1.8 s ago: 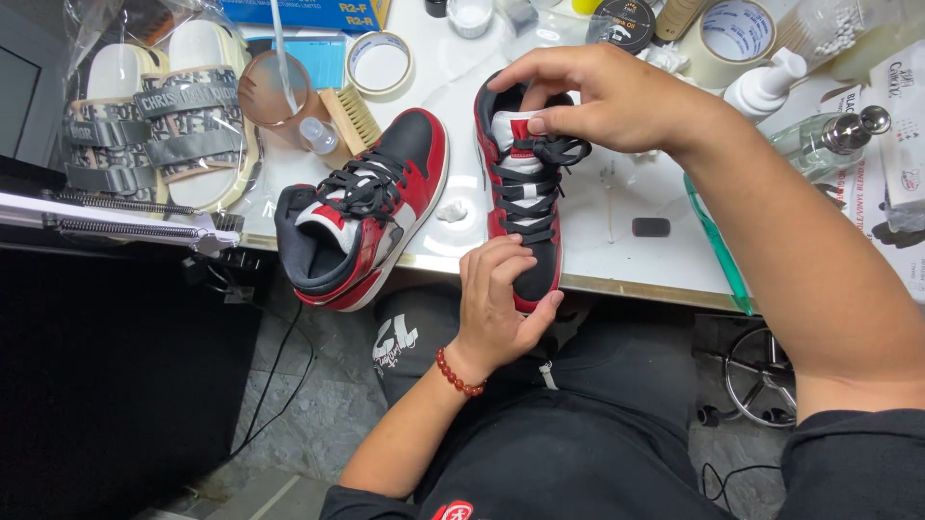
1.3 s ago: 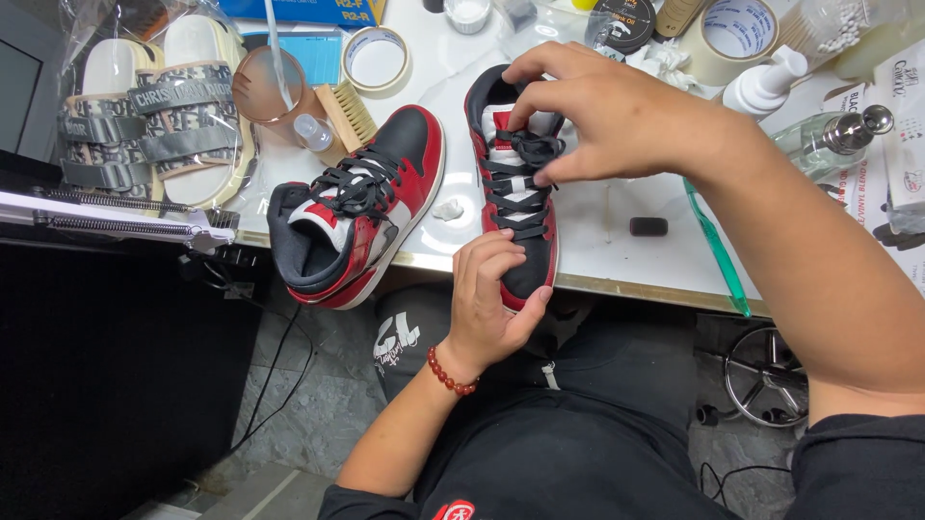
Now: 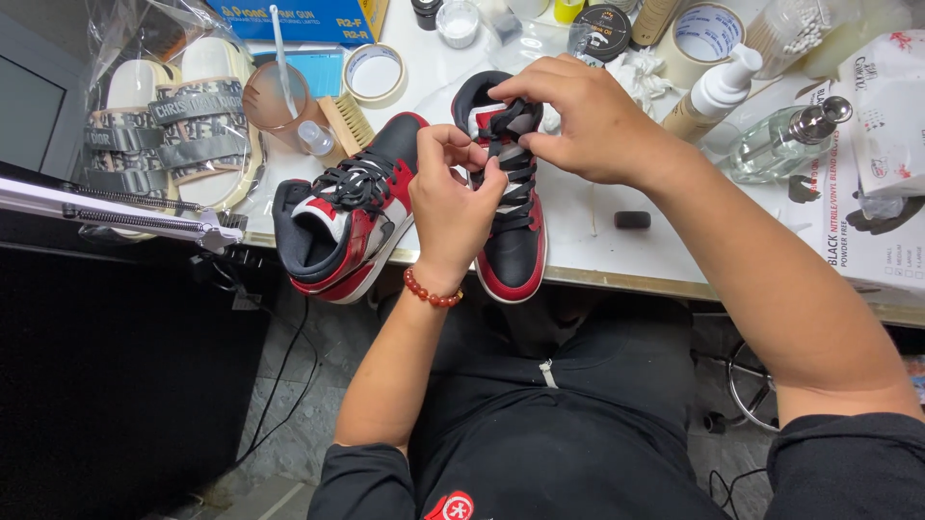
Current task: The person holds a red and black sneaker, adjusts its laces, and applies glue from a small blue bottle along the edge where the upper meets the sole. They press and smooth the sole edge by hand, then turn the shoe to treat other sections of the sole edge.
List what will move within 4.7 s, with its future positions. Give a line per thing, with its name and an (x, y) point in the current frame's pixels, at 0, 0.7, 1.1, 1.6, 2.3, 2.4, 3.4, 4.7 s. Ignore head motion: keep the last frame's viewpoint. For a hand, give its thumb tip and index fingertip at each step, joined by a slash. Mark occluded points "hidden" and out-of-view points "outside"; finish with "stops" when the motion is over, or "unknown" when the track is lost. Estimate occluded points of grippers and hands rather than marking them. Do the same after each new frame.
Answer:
red and black high-top sneaker: (506, 191) (505, 187) (498, 185) (507, 184) (511, 187) (511, 187) (514, 186) (575, 235)
left hand: (496, 160)/(464, 143) (501, 183)/(479, 182) (508, 185)/(489, 186) (496, 190)/(480, 188) (484, 191)/(469, 189) (490, 195)/(475, 188) (500, 212)/(473, 183) (538, 265)/(515, 219)
right hand: (531, 135)/(498, 93) (527, 140)/(497, 95) (519, 154)/(497, 113) (540, 130)/(500, 99) (560, 100)/(533, 78) (549, 115)/(524, 79) (530, 130)/(488, 81) (757, 302)/(693, 231)

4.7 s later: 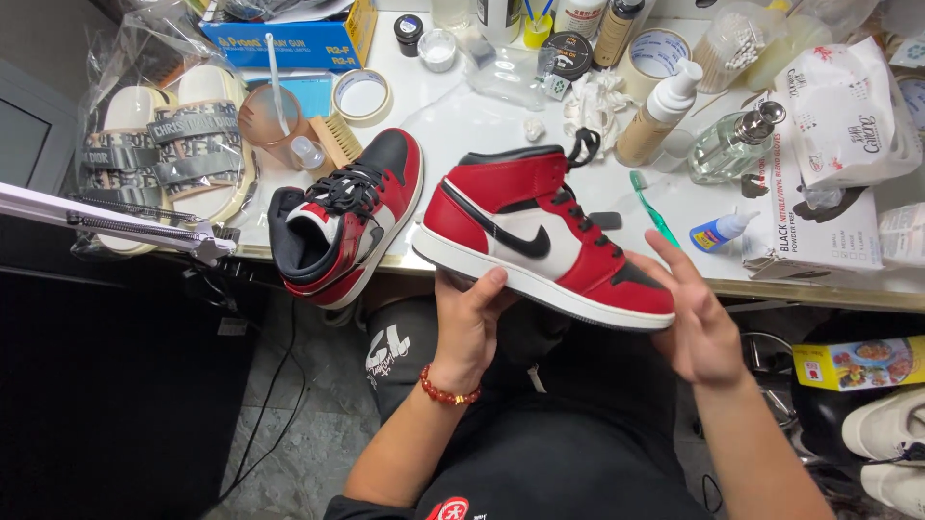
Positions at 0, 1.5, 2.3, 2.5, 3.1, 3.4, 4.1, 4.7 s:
red and black high-top sneaker: (538, 243) (380, 237) (368, 252) (375, 244) (388, 260) (397, 239) (589, 250) (756, 326)
left hand: (505, 272)/(483, 231) (340, 295)/(349, 254) (314, 301)/(328, 253) (313, 295)/(333, 252) (334, 310)/(340, 252) (360, 303)/(375, 254) (529, 278)/(536, 229) (496, 396)/(512, 359)
right hand: (705, 291)/(647, 232) (517, 413)/(488, 391) (546, 425)/(520, 386) (596, 426)/(561, 393) (616, 390)/(607, 374) (619, 368)/(615, 332) (582, 343)/(582, 303) (889, 391)/(831, 312)

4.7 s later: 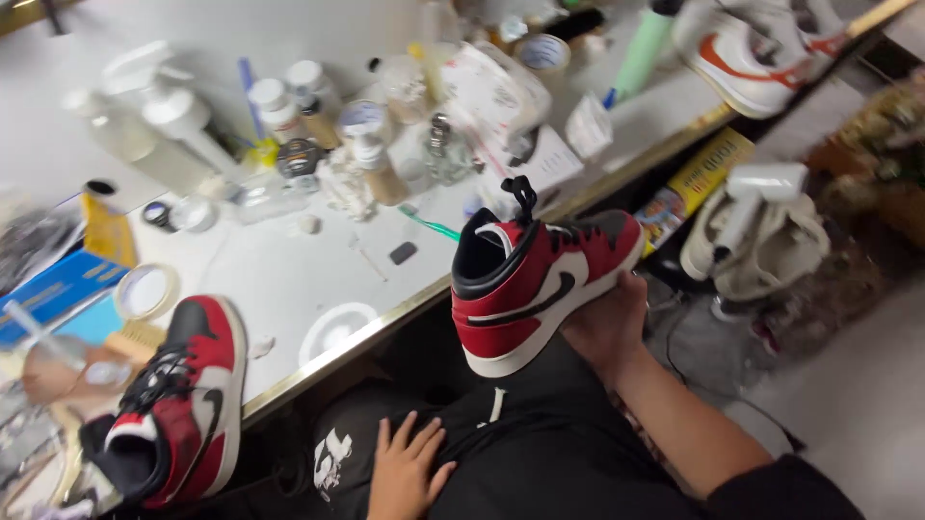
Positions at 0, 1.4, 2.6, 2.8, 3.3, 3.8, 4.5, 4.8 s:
red and black high-top sneaker: (538, 286) (557, 411) (546, 461) (542, 463) (530, 496) (425, 504) outside (465, 511)
left hand: (452, 467)/(442, 428) (432, 430)/(435, 335) (436, 507)/(398, 399) (435, 512)/(397, 405) (352, 495)/(392, 455) outside outside outside
right hand: (627, 269)/(570, 241) (531, 371)/(485, 453) (469, 421)/(442, 477) (468, 419)/(440, 472) (471, 407)/(453, 440) (550, 462)/(511, 414) outside (550, 502)/(496, 500)

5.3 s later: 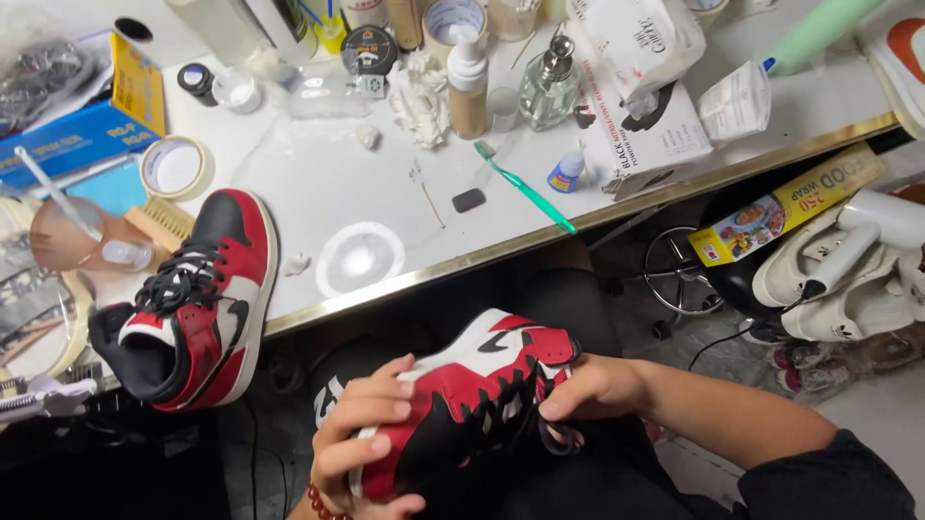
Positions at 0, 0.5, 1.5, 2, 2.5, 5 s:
red and black high-top sneaker: (470, 402) (439, 339) outside outside (892, 126) (825, 117)
mint green hand pump with black top: (831, 26) (831, 26) (831, 26) (875, 7) outside outside
left hand: (423, 501)/(386, 439) (345, 384)/(322, 340) outside outside outside unknown
right hand: (552, 411)/(541, 418) (673, 322)/(660, 269) (923, 288)/outside (919, 251)/outside (872, 163)/outside outside

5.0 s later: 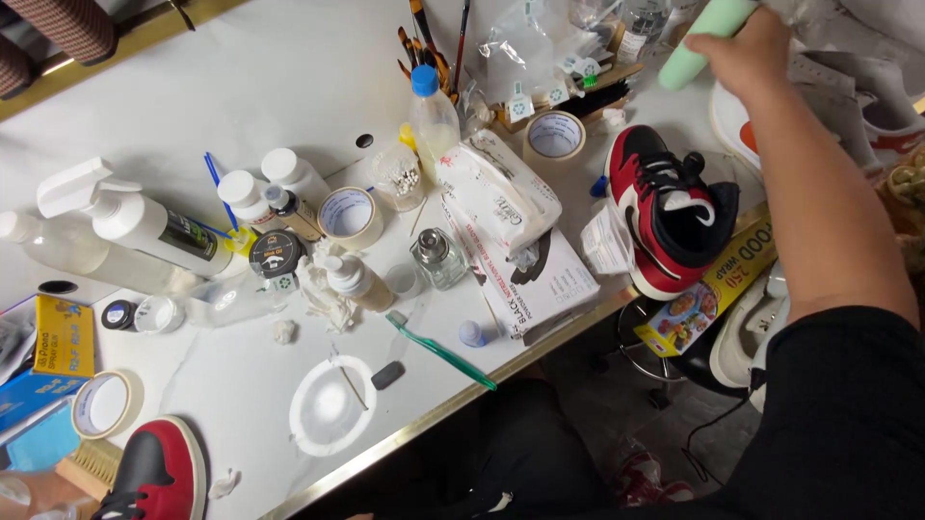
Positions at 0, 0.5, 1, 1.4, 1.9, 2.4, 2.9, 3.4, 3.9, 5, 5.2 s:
red and black high-top sneaker: (156, 474) (156, 474) (156, 474) outside outside (339, 511) (371, 511) outside outside outside outside

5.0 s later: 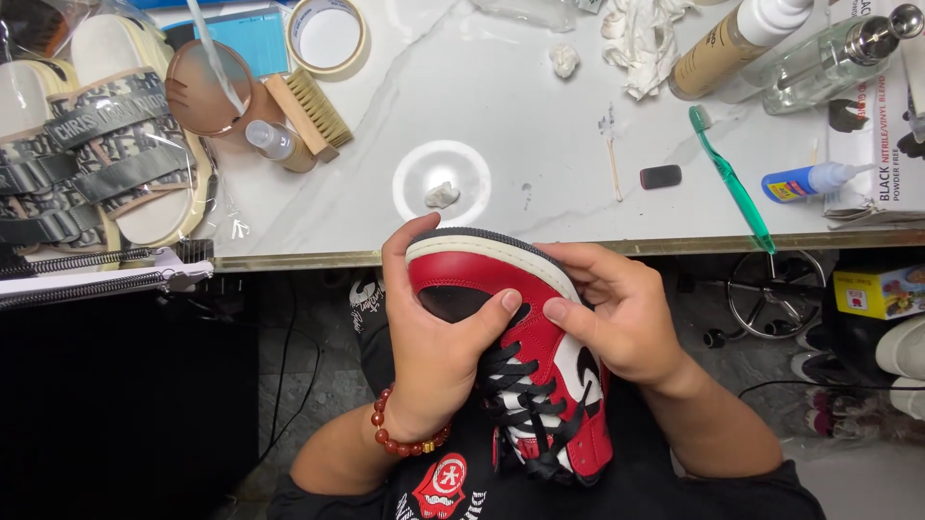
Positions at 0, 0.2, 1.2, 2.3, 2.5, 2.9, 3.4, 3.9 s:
red and black high-top sneaker: (520, 354) (519, 352) (523, 356) (537, 338) (495, 326) (485, 333) (474, 335) (491, 334)
left hand: (513, 296)/(443, 216) (511, 289)/(434, 207) (526, 301)/(464, 226) (507, 275)/(484, 223) (435, 237)/(409, 192) (412, 229)/(408, 176) (402, 228)/(406, 176) (448, 261)/(439, 210)
right hand: (549, 307)/(537, 251) (553, 291)/(537, 254) (546, 273)/(553, 259) (564, 260)/(558, 254) (576, 274)/(575, 271) (565, 317)/(571, 323) (562, 337)/(570, 333) (617, 331)/(611, 331)

